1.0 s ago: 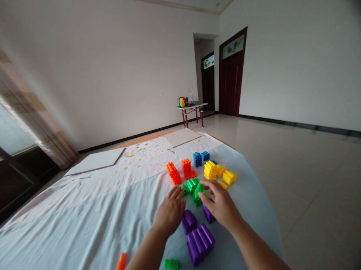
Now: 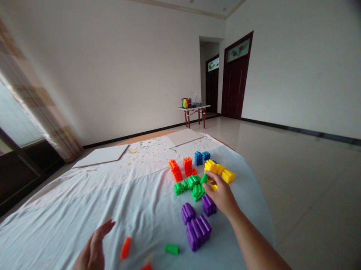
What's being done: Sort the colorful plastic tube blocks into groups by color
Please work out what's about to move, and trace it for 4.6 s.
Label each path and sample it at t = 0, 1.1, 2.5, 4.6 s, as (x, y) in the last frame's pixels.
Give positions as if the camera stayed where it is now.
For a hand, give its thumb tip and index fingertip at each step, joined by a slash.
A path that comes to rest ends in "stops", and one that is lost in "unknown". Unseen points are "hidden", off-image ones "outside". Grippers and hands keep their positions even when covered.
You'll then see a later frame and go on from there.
orange single tube block: (125, 248) (125, 248) (133, 260) hidden
left hand: (103, 231)/(113, 225) (91, 247)/(105, 241) (84, 250)/(102, 243) (88, 249)/(103, 245)
right hand: (206, 184)/(206, 173) (201, 187)/(193, 179) outside/(130, 255) (185, 157)/(182, 152)

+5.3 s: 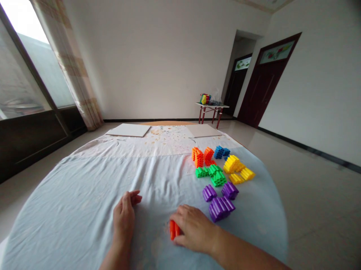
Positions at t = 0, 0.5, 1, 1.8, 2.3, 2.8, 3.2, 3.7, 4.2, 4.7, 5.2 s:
green single tube block: (196, 214) (196, 214) (196, 214) (196, 214) (196, 214) (191, 211) (190, 203) (208, 161) (211, 167) (206, 166) (206, 167)
orange double tube block: (175, 229) (170, 229) (173, 209) hidden hidden hidden hidden hidden hidden hidden hidden
right hand: (173, 243)/(172, 227) (175, 232)/(168, 225) (178, 216)/(176, 204) (210, 163)/(210, 161) (206, 161)/(206, 161) (197, 215)/(194, 212) (193, 208)/(191, 201) (207, 165)/(208, 163) (210, 165)/(212, 166) (206, 166)/(207, 167) (207, 163)/(208, 165)

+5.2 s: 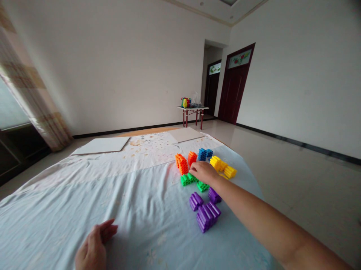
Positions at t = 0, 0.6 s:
right hand: (191, 171)/(192, 173) (203, 184)/(196, 185)

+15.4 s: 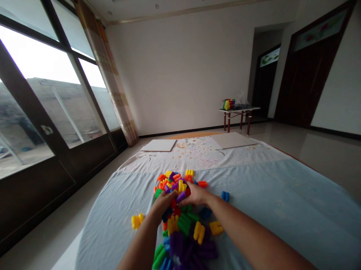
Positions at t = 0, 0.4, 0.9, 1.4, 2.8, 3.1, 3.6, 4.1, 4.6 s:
pile of mixed-color tube blocks: (179, 214) (180, 218) (178, 215) (177, 220) (176, 226) (174, 230) (163, 221) (165, 218) (162, 212)
left hand: (179, 189)/(178, 192) (131, 206)/(135, 209) (141, 224)/(146, 213) (143, 216)/(148, 212) (126, 236)/(126, 224) (117, 246)/(112, 235) (121, 260)/(115, 243) (146, 263)/(136, 240) (199, 219)/(198, 208)
right hand: (178, 207)/(179, 185) (182, 174)/(185, 169) (171, 172)/(176, 177) (156, 191)/(159, 187) (211, 238)/(208, 195) outside/(200, 217) outside/(182, 208) (203, 223)/(204, 196) (240, 213)/(239, 196)

